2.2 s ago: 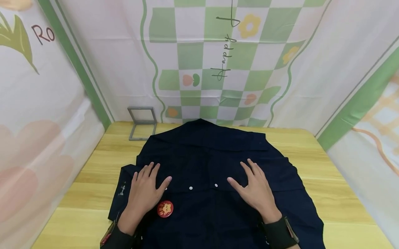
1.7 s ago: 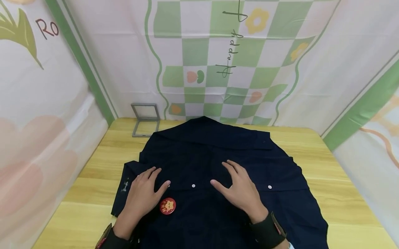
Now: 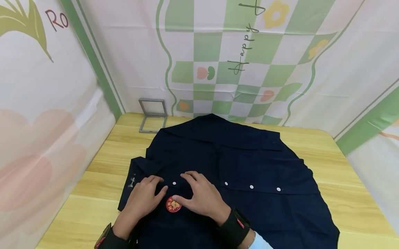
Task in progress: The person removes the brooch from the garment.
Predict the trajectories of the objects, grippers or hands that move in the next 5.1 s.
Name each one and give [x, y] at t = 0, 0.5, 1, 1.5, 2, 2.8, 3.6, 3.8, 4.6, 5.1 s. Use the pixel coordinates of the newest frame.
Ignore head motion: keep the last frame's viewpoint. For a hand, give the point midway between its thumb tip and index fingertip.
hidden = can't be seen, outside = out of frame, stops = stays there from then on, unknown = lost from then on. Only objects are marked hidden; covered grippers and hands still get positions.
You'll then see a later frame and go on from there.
left hand: [171, 186] [172, 189] [174, 193] [175, 197] [177, 202] [176, 205] [174, 206] [174, 206] [174, 199] [171, 201]
right hand: [183, 188] [180, 189] [178, 192] [178, 194] [181, 203] [181, 208] [176, 209] [177, 208] [175, 204] [174, 203]

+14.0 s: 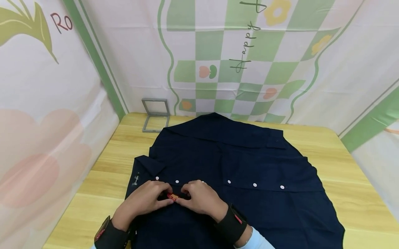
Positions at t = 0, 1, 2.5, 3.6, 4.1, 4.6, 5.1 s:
round red and gold brooch: [173, 197] [173, 201] [174, 201] [175, 202] [177, 203] [179, 203] [180, 203]
right hand: [185, 201] [185, 201] [178, 206] [178, 206] [180, 208] [182, 208] [183, 208]

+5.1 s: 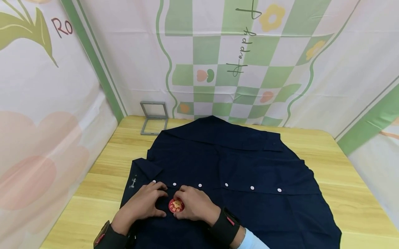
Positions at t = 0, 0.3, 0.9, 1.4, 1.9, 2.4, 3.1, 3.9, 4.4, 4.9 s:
round red and gold brooch: [177, 205] [177, 206] [179, 205] [181, 199] [183, 195] [202, 178] [214, 168] [214, 166] [216, 166] [228, 156]
left hand: [173, 208] [173, 208] [173, 208] [173, 208] [173, 207] [178, 203] [202, 174] [214, 168] [216, 166] [227, 157]
right hand: [180, 211] [181, 210] [182, 209] [185, 204] [187, 198] [207, 179] [218, 169] [220, 167] [221, 165] [232, 153]

